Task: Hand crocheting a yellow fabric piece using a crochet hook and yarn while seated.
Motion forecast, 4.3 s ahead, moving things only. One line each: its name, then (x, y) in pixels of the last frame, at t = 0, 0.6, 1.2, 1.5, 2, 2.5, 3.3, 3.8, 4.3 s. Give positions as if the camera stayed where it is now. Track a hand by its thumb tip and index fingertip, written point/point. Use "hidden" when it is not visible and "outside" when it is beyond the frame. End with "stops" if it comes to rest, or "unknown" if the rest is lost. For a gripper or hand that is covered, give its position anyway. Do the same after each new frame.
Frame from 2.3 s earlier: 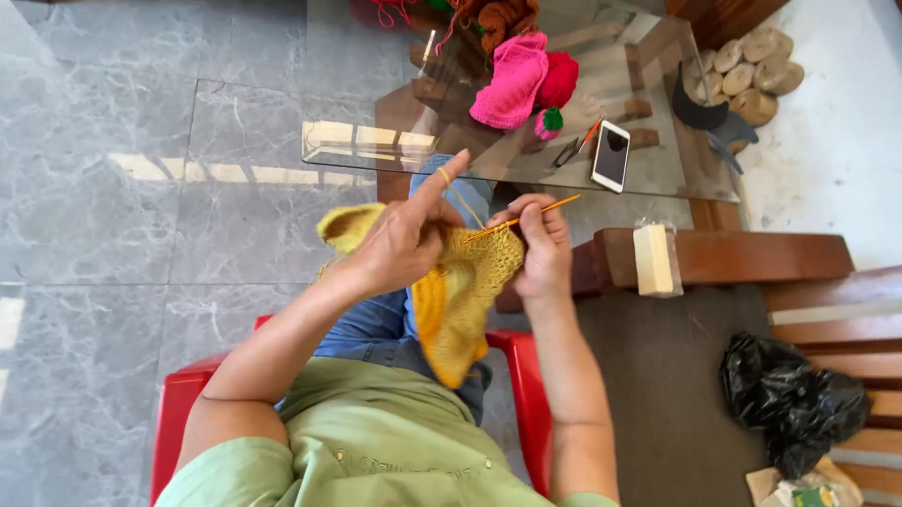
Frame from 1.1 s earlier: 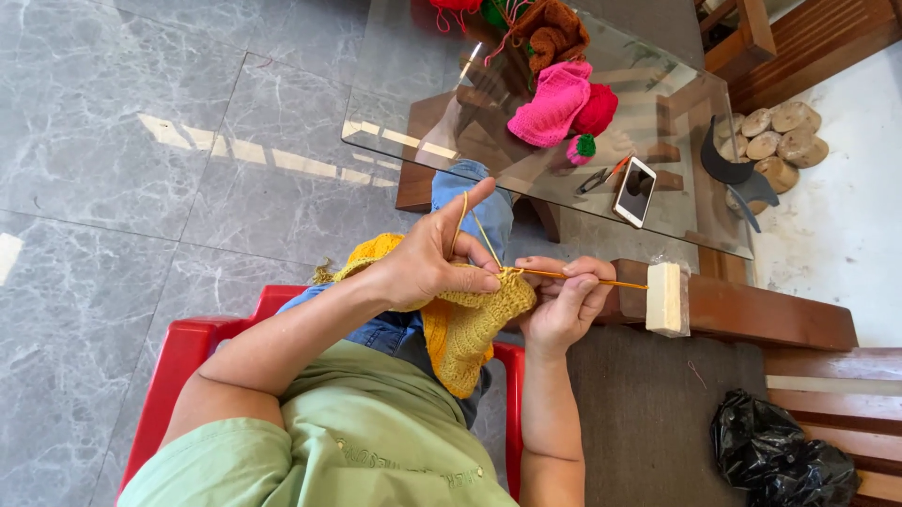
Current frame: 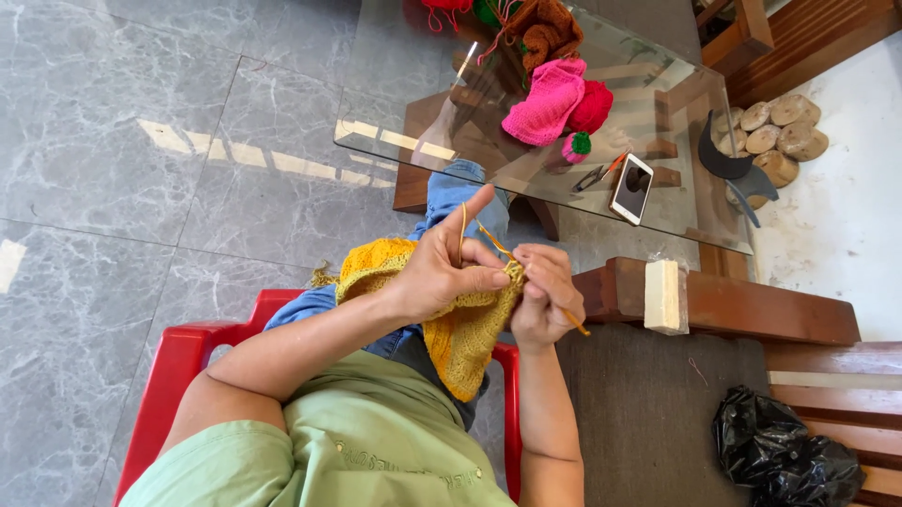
orange metal crochet hook: (536, 282) (568, 303) (571, 306) (561, 311) (539, 276) (558, 287) (562, 270) (564, 272) (519, 278)
left hand: (506, 282)/(489, 191) (496, 278)/(498, 198) (493, 281)/(500, 202) (469, 283)/(508, 234) (524, 284)/(523, 205) (512, 294)/(509, 195) (492, 287)/(500, 175) (487, 284)/(503, 180) (499, 274)/(485, 183)
right hand: (532, 287)/(524, 268) (579, 309)/(563, 290) (583, 314)/(565, 295) (573, 318)/(553, 301) (552, 275)/(537, 268) (550, 293)/(557, 270) (591, 267)/(567, 266) (588, 269)/(568, 271) (511, 297)/(516, 277)

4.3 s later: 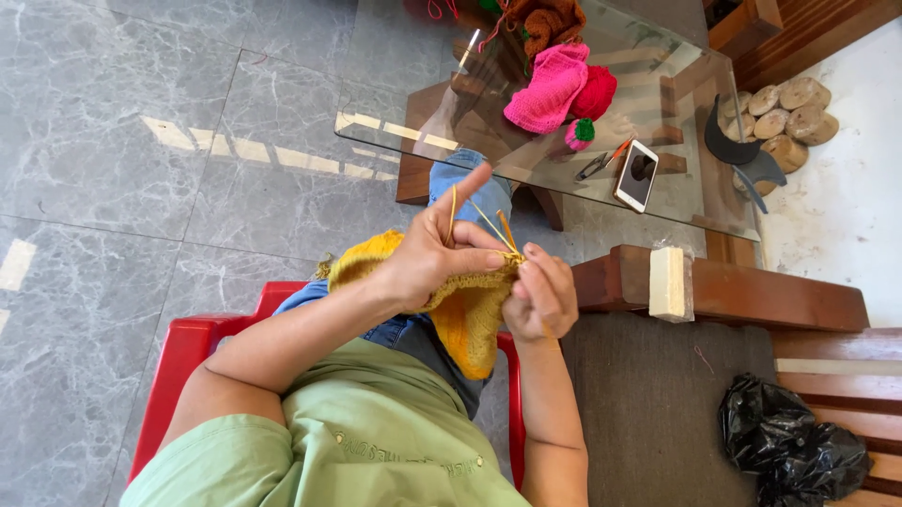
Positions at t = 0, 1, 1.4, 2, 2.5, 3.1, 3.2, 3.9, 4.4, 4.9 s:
orange metal crochet hook: (521, 268) (535, 270) (561, 286) (551, 318) (558, 307) (560, 284) (547, 281) (550, 288) (561, 302) (571, 292)
left hand: (501, 263)/(487, 172) (513, 266)/(499, 181) (505, 268)/(487, 176) (501, 269)/(500, 184) (498, 263)/(493, 174) (513, 277)/(510, 192) (521, 281)/(511, 189) (501, 253)/(494, 181) (495, 256)/(499, 196) (494, 287)/(520, 220)
right hand: (513, 287)/(518, 266) (523, 263)/(527, 248) (568, 283)/(548, 275) (546, 325)/(541, 302) (559, 310)/(551, 292) (570, 284)/(554, 277) (552, 278)/(543, 270) (550, 293)/(538, 271) (572, 307)/(558, 288) (585, 300)/(564, 286)

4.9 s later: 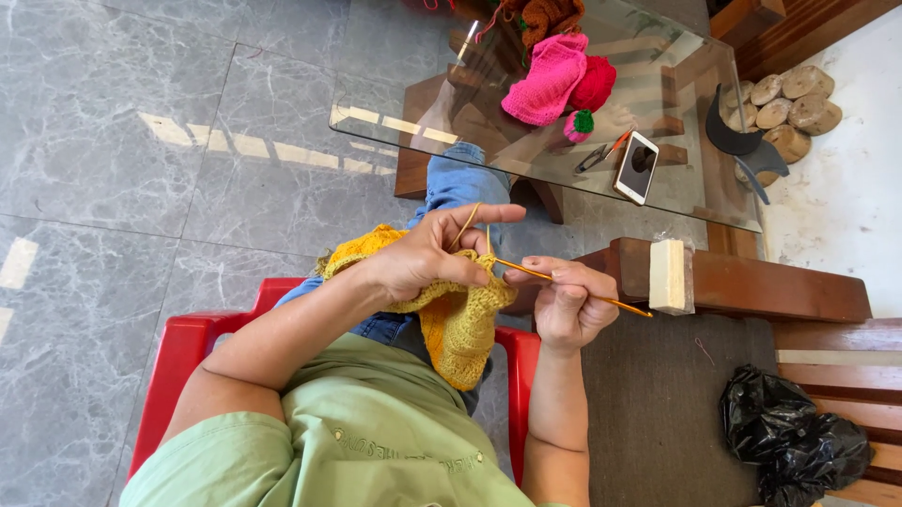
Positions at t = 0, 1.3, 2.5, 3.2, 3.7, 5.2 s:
orange metal crochet hook: (569, 286) (574, 273) (535, 274) (561, 274) (555, 279) (575, 287)
left hand: (491, 282)/(516, 213) (511, 272)/(522, 203) (511, 263)/(508, 188) (507, 265)/(520, 208) (514, 271)/(474, 146) (502, 281)/(480, 159)
right hand: (583, 293)/(562, 279) (601, 278)/(577, 268) (522, 276)/(530, 262) (580, 276)/(559, 270) (570, 287)/(553, 275) (591, 297)/(567, 282)

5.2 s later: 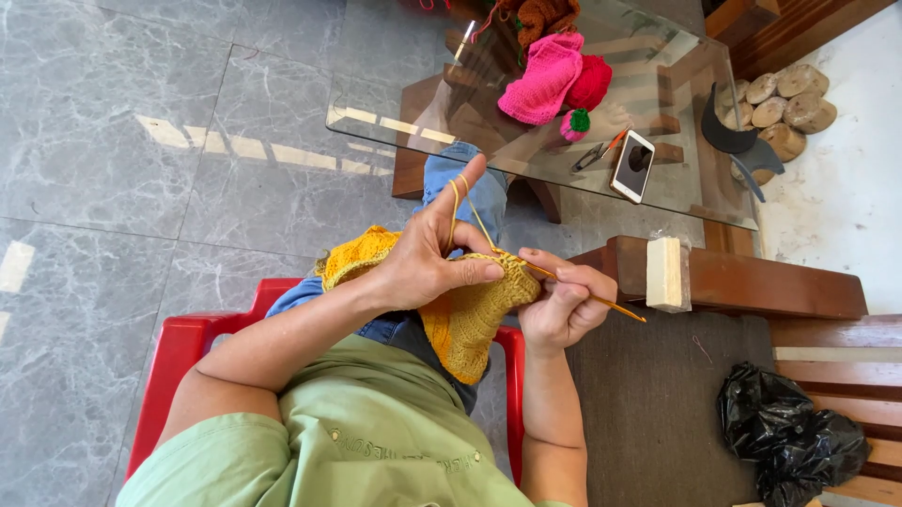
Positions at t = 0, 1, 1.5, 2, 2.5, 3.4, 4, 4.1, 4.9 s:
orange metal crochet hook: (572, 286) (533, 268) (550, 286) (567, 293) (569, 294) (573, 295) (576, 302) (580, 302) (528, 294)
left hand: (500, 280)/(476, 159) (513, 269)/(503, 180) (497, 248)/(489, 175) (493, 255)/(494, 187) (486, 272)/(514, 202) (496, 275)/(503, 190) (484, 274)/(516, 203) (482, 276)/(515, 215) (504, 262)/(511, 193)
right hand: (588, 295)/(564, 280) (522, 263)/(518, 254) (549, 290)/(539, 267) (581, 301)/(564, 280) (582, 299)/(563, 283) (581, 302)/(564, 283) (586, 314)/(566, 297) (595, 314)/(572, 296) (515, 289)/(517, 274)

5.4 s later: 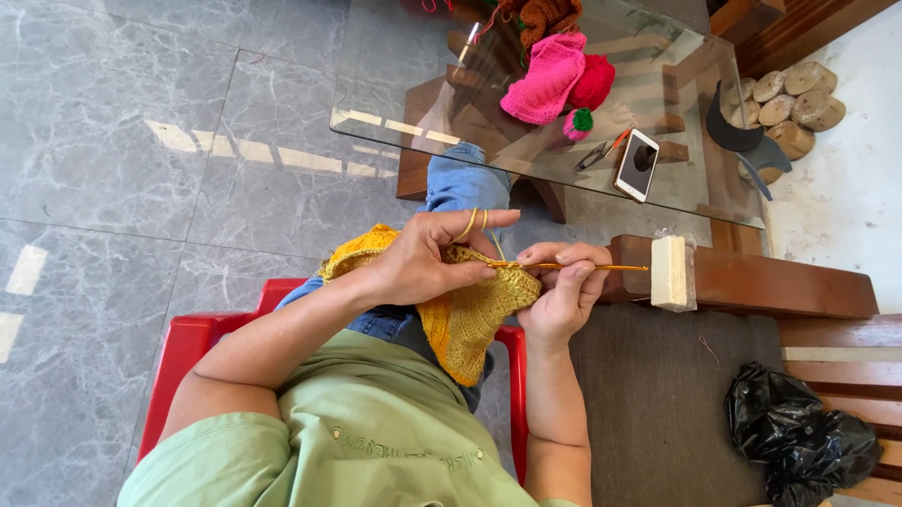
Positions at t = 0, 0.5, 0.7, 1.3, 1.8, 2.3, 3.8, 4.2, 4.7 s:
orange metal crochet hook: (571, 266) (571, 272) (569, 277) (511, 282) (557, 299) (554, 259) (572, 270) (531, 271) (555, 283)
left hand: (496, 271)/(515, 210) (490, 270)/(514, 215) (487, 271)/(512, 216) (498, 265)/(500, 189) (483, 256)/(503, 217) (496, 262)/(509, 189) (495, 261)/(512, 193) (509, 260)/(501, 182) (506, 251)/(494, 175)
right hand: (598, 268)/(572, 260) (597, 275)/(576, 267) (585, 276)/(568, 269) (495, 278)/(501, 264) (570, 292)/(555, 289) (574, 258)/(551, 254) (593, 271)/(571, 267) (520, 266)/(520, 254) (554, 290)/(544, 264)

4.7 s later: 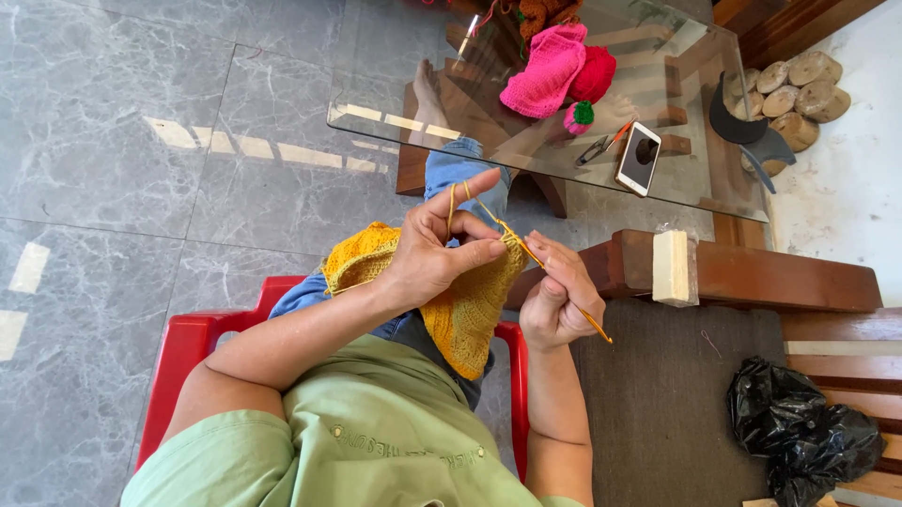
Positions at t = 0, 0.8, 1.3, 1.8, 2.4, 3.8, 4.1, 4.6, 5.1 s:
orange metal crochet hook: (555, 282) (564, 303) (556, 300) (566, 309) (576, 296) (572, 262) (572, 272) (525, 276) (572, 273)
left hand: (505, 249)/(493, 172) (494, 267)/(507, 196) (499, 284)/(507, 183) (490, 273)/(515, 202) (477, 273)/(513, 222) (490, 271)/(510, 215) (482, 265)/(509, 219) (500, 253)/(498, 185) (484, 249)/(504, 212)
right hand: (554, 289)/(544, 263) (566, 310)/(556, 291) (551, 311)/(546, 286) (566, 318)/(557, 293) (592, 310)/(567, 290) (595, 260)/(575, 258) (577, 266)/(564, 267) (514, 285)/(516, 264) (592, 272)/(574, 269)

